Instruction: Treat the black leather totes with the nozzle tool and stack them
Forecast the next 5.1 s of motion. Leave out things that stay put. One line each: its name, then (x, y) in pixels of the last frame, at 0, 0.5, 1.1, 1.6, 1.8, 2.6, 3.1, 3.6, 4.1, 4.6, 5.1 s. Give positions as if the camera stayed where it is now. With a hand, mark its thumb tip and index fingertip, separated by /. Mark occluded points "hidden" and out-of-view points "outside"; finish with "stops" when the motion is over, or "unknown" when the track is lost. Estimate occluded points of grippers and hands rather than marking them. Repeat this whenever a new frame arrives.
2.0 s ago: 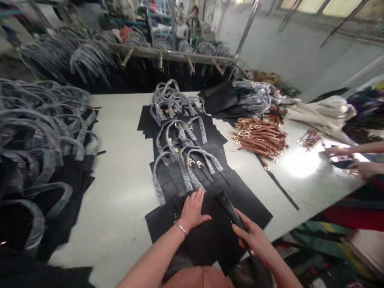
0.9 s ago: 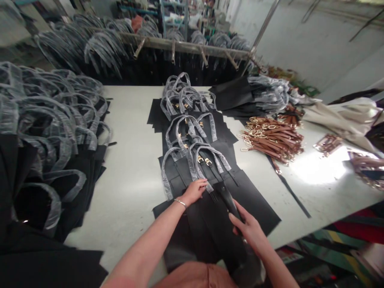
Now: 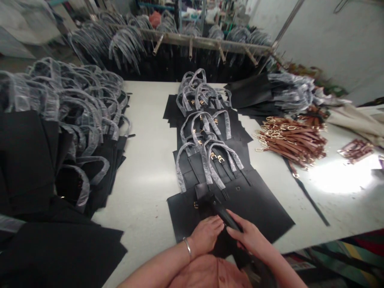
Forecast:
black nozzle tool with hose: (229, 220) (239, 226) (236, 228) (235, 226) (223, 213) (226, 201) (275, 224) (324, 250) (278, 229) (264, 215) (262, 209)
black leather tote with wrapped handle: (243, 214) (243, 214) (243, 214) (243, 214) (243, 214) (243, 214) (248, 221) (277, 226) (231, 214) (233, 213) (235, 219)
left hand: (220, 236)/(227, 229) (210, 201)/(214, 201) (215, 194)/(211, 195) (214, 225)/(220, 221) (213, 225)/(220, 221) (215, 217)/(219, 216) (224, 196)/(221, 199) (295, 176)/(286, 181) (242, 227)/(246, 214) (243, 227)/(246, 213) (225, 203)/(227, 196)
right hand: (228, 227)/(225, 211) (241, 236)/(238, 219) (238, 239)/(234, 220) (236, 235)/(232, 217) (226, 223)/(224, 207) (230, 214)/(229, 198) (275, 234)/(275, 224) (324, 259)/(325, 250) (283, 236)/(278, 223) (264, 215)/(260, 206) (263, 216)/(262, 205)

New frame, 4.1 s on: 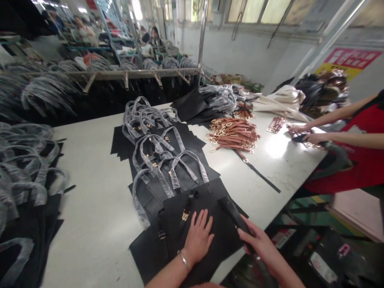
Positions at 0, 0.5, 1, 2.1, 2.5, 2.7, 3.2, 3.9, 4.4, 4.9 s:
black nozzle tool with hose: (237, 220) (225, 212) (219, 208) (255, 191) (212, 233) (213, 217) (215, 229) (217, 222) (221, 213) (218, 212)
black leather tote with wrapped handle: (201, 226) (201, 224) (204, 230) (212, 228) (207, 228) stops
left hand: (213, 235)/(214, 218) (214, 234)/(213, 218) (191, 218)/(192, 209) (192, 221)/(192, 213) (198, 223)/(196, 220) (195, 224)/(193, 216) (193, 210)/(197, 219) (196, 211)/(199, 217) (201, 216)/(204, 208) (203, 227)/(207, 216)
right hand: (239, 226)/(238, 214) (222, 213)/(222, 204) (219, 216)/(221, 203) (248, 196)/(251, 192) (216, 247)/(215, 228) (216, 232)/(218, 216) (220, 246)/(221, 228) (222, 234)/(221, 220) (221, 220)/(224, 209) (216, 216)/(218, 207)

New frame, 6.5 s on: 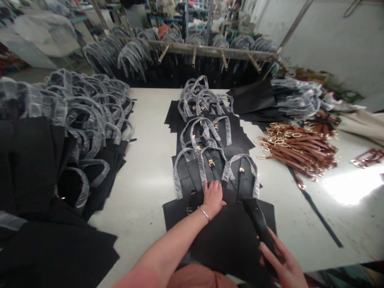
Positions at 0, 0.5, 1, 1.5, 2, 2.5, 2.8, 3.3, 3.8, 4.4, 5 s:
black nozzle tool with hose: (260, 225) (251, 227) (241, 230) (227, 215) (222, 212) (220, 204) (225, 212) (227, 208) (231, 211) (232, 211) (236, 209)
black leather tote with wrapped handle: (231, 238) (214, 236) (173, 223) (136, 211) stops
black leather tote with wrapped handle: hidden hidden (228, 225) (228, 225) (228, 225) (228, 225) (228, 225) (228, 225) (228, 225) (237, 223) (237, 224)
left hand: (227, 202)/(223, 187) (222, 195)/(216, 196) unknown

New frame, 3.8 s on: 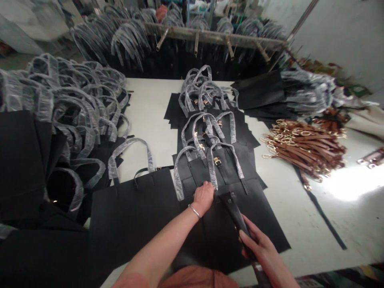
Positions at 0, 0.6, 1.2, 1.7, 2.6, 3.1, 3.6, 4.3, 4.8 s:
black nozzle tool with hose: (236, 216) (239, 217) (243, 215) (221, 218) (272, 211) (286, 210) (323, 228) outside hidden
black leather tote with wrapped handle: (236, 226) (243, 228) (244, 231) (243, 229) (248, 228) stops
left hand: (214, 187)/(212, 190) (219, 186)/(216, 196) (218, 201)/(215, 198) (213, 209)/(211, 203) (236, 216)/(241, 208) (236, 216)/(241, 208) (234, 211)/(239, 204) (224, 167)/(228, 167) (232, 170)/(232, 171)
right hand: (239, 229)/(239, 215) (244, 226)/(239, 213) (249, 229)/(245, 213) (227, 234)/(222, 216) (268, 212)/(267, 205) (286, 208)/(283, 208) (319, 226)/(314, 220) outside unknown

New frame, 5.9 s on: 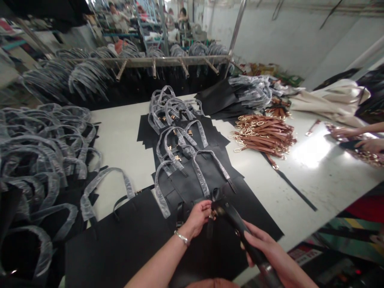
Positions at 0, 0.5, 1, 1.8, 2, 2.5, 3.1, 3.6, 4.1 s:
black nozzle tool with hose: (235, 222) (234, 216) (233, 223) (230, 221) (227, 218) (234, 208) (230, 207) (227, 206) (226, 207)
black leather tote with wrapped handle: (228, 226) (228, 226) (228, 226) (228, 226) (228, 226) (227, 226) (231, 236) stops
left hand: (216, 210)/(214, 204) (211, 208)/(209, 203) (210, 212)/(207, 206) (211, 216)/(210, 202) (212, 216)/(211, 204) (222, 220)/(221, 212) (221, 219)/(223, 221) (217, 218)/(220, 218) (219, 222)/(222, 226)
right hand: (243, 228)/(236, 218) (242, 227)/(236, 214) (242, 238)/(238, 221) (237, 235)/(233, 220) (237, 235)/(233, 220) (229, 225)/(232, 221) (225, 224)/(227, 217) stops

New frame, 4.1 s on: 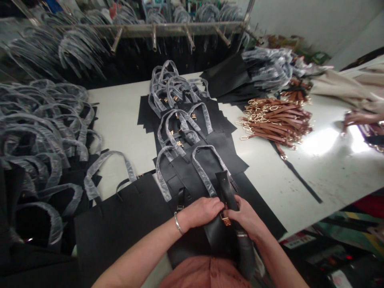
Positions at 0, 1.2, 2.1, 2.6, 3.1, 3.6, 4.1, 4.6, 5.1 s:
black nozzle tool with hose: (229, 195) (228, 195) (228, 194) (228, 195) (232, 216) (235, 204) (238, 205) (234, 205) (235, 209)
black leather tote with wrapped handle: (230, 222) (230, 221) (230, 222) (231, 221) (229, 216) stops
left hand: (220, 209)/(223, 213) (221, 205)/(220, 211) (218, 205)/(218, 204) (222, 207)/(220, 207) (217, 205)/(219, 199) (214, 206)/(218, 197) (210, 199)/(218, 204) (211, 199)/(217, 202) (212, 202)/(217, 199)
right hand: (225, 211)/(226, 205) (223, 211)/(225, 205) (222, 213)/(224, 206) (224, 211)/(226, 205) (246, 256)/(238, 242) (236, 233)/(232, 220) (234, 228)/(233, 217) (233, 231)/(232, 220) (236, 237)/(235, 228)

